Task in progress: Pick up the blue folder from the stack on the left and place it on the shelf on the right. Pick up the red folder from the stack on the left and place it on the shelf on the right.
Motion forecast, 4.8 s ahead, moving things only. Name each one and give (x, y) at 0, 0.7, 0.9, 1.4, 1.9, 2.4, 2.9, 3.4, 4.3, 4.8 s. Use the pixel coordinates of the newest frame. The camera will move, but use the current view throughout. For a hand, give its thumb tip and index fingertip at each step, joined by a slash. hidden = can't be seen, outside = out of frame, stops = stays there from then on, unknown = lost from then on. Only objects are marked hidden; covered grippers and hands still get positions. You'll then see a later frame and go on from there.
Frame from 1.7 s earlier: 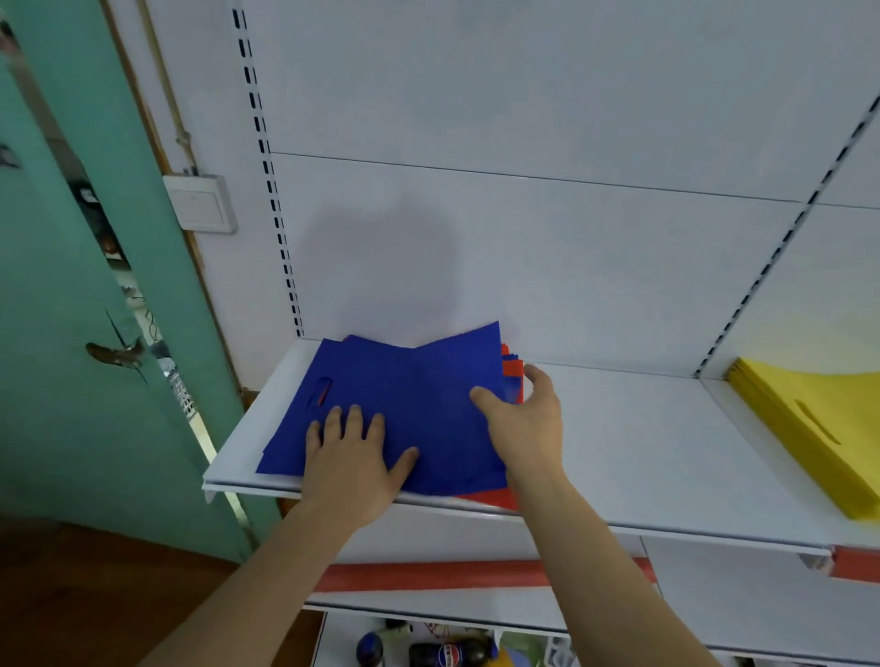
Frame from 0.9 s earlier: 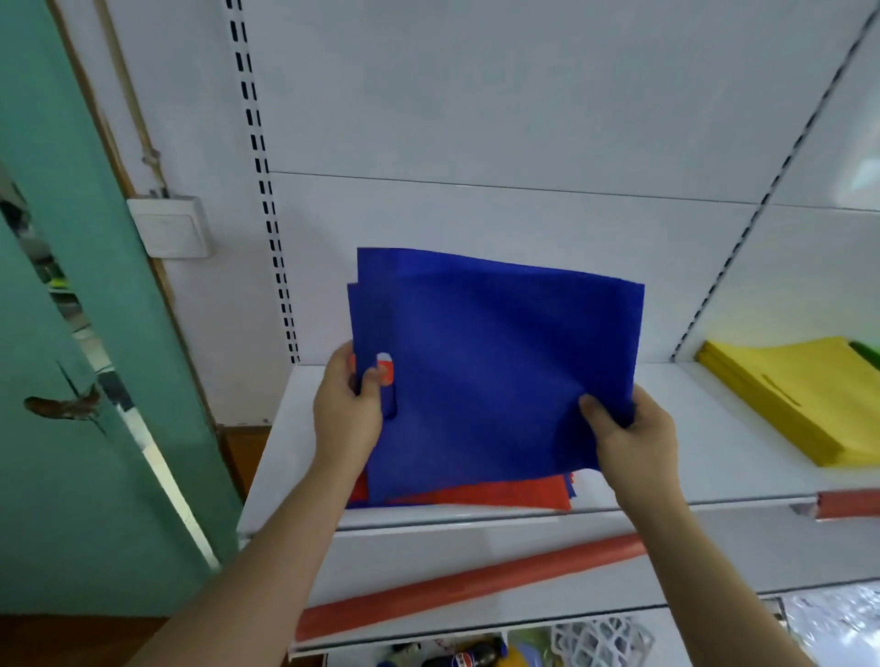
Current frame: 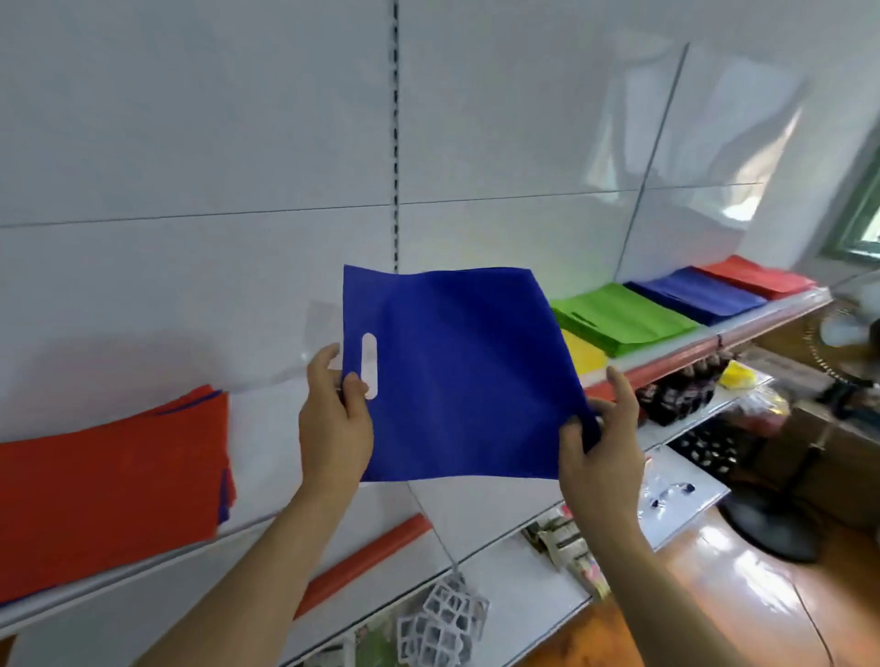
blue folder with handle slot: (461, 374) (824, 394) (853, 379) (879, 349) (782, 306) (716, 295) (700, 302) (701, 299) (701, 299) hidden
left hand: (345, 379)/(343, 355) (713, 365)/(717, 355) (745, 352)/(749, 343) (780, 332)/(775, 318) (719, 307)/(708, 295) (672, 305)/(658, 295) (674, 306)/(661, 313) (685, 301)/(660, 300) (711, 340)/(678, 342) (688, 430)/(657, 445)
right hand: (575, 426)/(603, 378) outside outside outside (848, 328)/(842, 307) (765, 294)/(752, 281) (729, 302)/(719, 297) (728, 301)/(715, 296) (721, 337)/(675, 326) (683, 404)/(625, 378)

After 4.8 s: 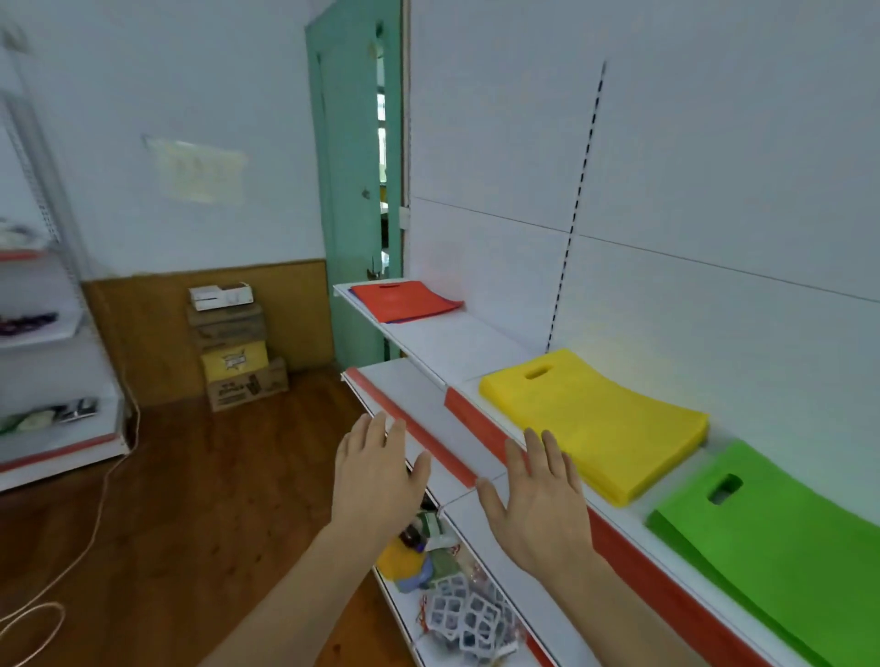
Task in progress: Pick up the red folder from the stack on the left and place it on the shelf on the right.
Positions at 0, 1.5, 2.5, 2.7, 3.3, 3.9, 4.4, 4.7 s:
red folder with handle slot: (403, 300) (403, 300) (392, 298) (390, 300) (389, 290) (382, 290) (392, 295) (404, 275)
left hand: (425, 449)/(401, 417) (358, 303)/(355, 292) (380, 307)/(393, 303) (379, 308)/(394, 304) (379, 311)/(393, 305) (377, 306)/(395, 306) (380, 304)/(394, 303) (385, 282)/(393, 272)
right hand: (482, 479)/(513, 440) (383, 308)/(409, 304) (394, 312)/(410, 311) (392, 311)/(418, 319) (388, 301)/(402, 300) (389, 288)/(389, 303) (401, 309)/(408, 307) (408, 300)/(407, 292)

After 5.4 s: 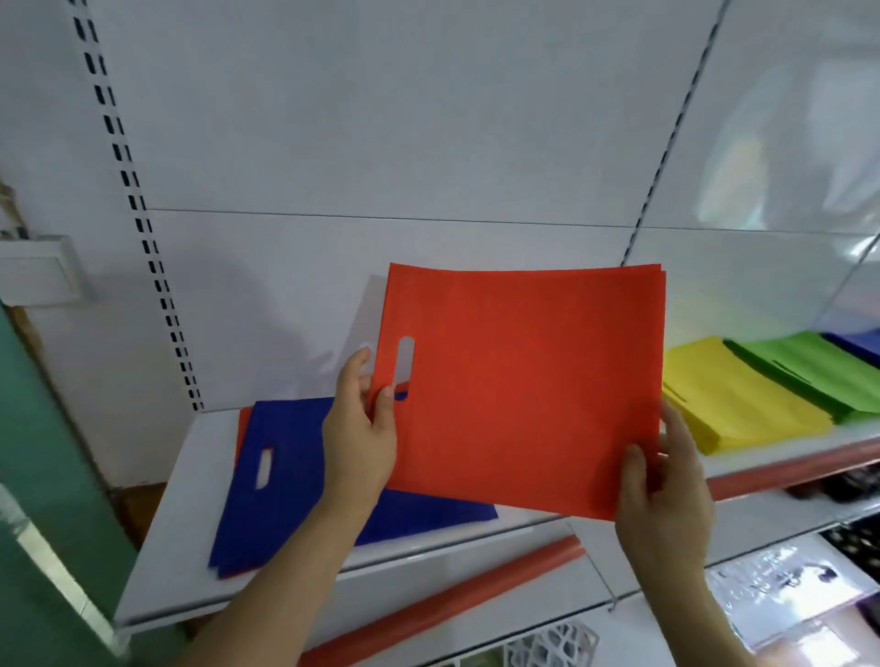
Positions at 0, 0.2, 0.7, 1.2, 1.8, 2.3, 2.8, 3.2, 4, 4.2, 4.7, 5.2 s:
red folder with handle slot: (523, 389) (594, 404) outside outside outside outside outside outside (863, 379) (863, 377) (878, 362) (878, 362)
left hand: (385, 389)/(374, 355) (472, 388)/(482, 366) (799, 435)/(813, 406) outside outside outside outside outside outside outside outside outside
right hand: (639, 452)/(662, 410) (736, 487)/(737, 450) outside outside outside outside outside outside outside outside outside outside

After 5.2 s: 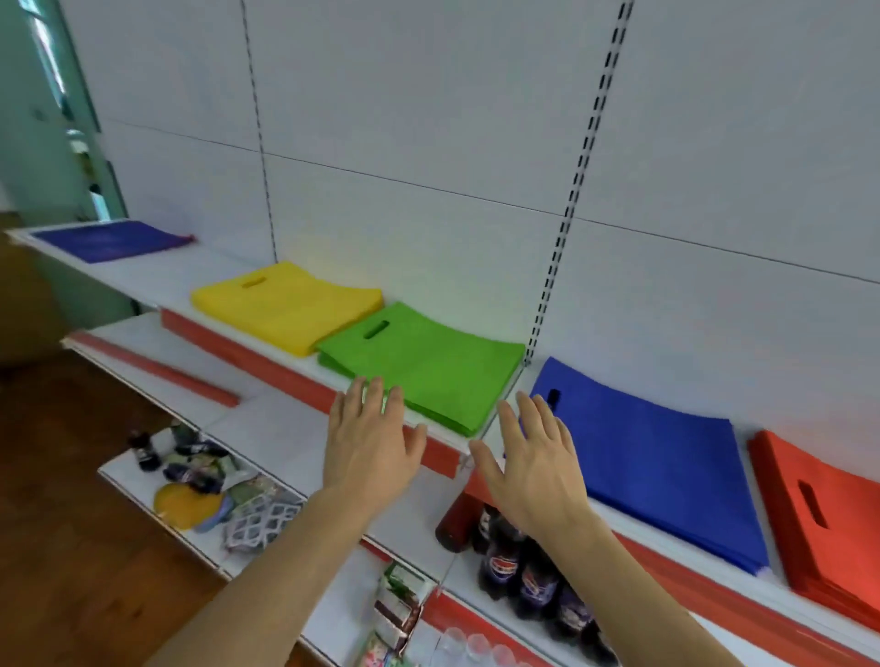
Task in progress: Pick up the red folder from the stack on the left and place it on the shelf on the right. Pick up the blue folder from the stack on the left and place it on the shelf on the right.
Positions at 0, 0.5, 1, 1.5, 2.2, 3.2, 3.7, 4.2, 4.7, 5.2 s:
blue folder with handle slot: (113, 239) (113, 239) (113, 239) (113, 239) (113, 239) (113, 239) (94, 247) (101, 243) (108, 218) (92, 215)
left hand: (422, 425)/(394, 387) (163, 362)/(132, 342) (8, 325)/outside outside (46, 241)/(42, 230) (76, 255)/(104, 250) (77, 255)/(105, 250) (81, 240)/(98, 235) (80, 208)/(87, 203) (94, 209)/(95, 184)
right hand: (477, 440)/(505, 401) (223, 365)/(254, 340) (79, 325)/(111, 302) (28, 285)/(75, 274) (87, 247)/(124, 240) (95, 257)/(130, 263) (97, 251)/(117, 235) (110, 240)/(119, 237) (103, 234)/(101, 222) (69, 239)/(67, 224)

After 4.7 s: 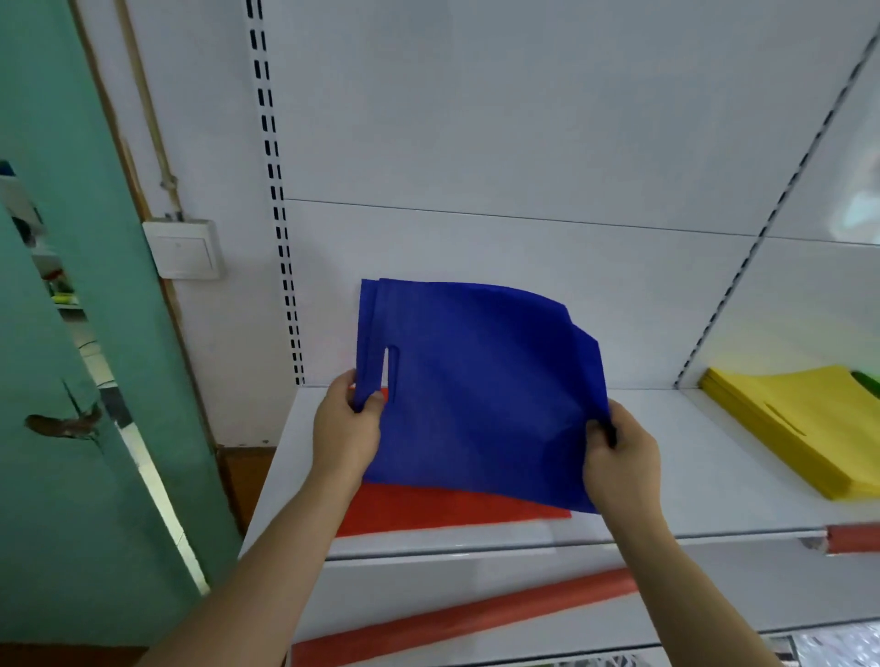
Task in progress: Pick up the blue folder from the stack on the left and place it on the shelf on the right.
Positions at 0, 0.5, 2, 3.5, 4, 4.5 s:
blue folder with handle slot: (481, 392) (638, 413) outside outside outside outside
left hand: (377, 392)/(374, 375) (493, 388)/(500, 343) outside outside outside outside
right hand: (603, 433)/(579, 413) (785, 487)/(812, 463) outside outside outside outside

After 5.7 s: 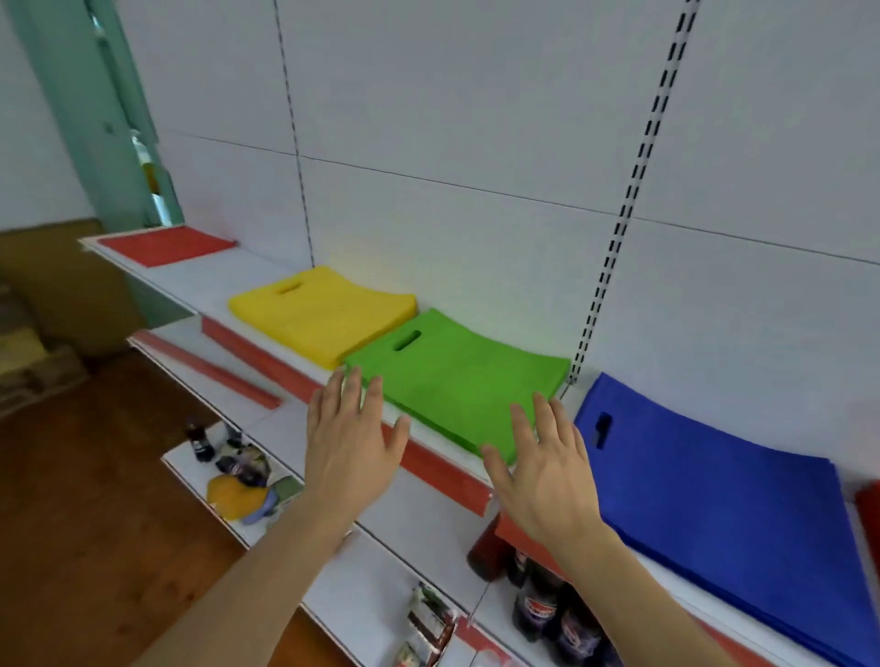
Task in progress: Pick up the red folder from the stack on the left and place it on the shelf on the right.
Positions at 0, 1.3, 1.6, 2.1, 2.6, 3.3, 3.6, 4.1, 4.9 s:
red folder with handle slot: (168, 245) (168, 245) (168, 245) (168, 245) (168, 245) (152, 255) (153, 254) (165, 245) (184, 215)
left hand: (404, 418)/(374, 380) (38, 313)/(19, 299) (17, 284)/(6, 274) (54, 257)/(56, 246) (125, 247)/(133, 238) (141, 259)/(165, 252) (147, 260)/(170, 253) (152, 238)/(166, 228) (154, 211)/(157, 215)
right hand: (487, 445)/(518, 409) (104, 302)/(146, 288) (74, 280)/(116, 266) (103, 265)/(141, 255) (157, 259)/(196, 257) (156, 262)/(184, 262) (156, 261)/(182, 252) (175, 240)/(176, 236) (186, 247)/(182, 241)

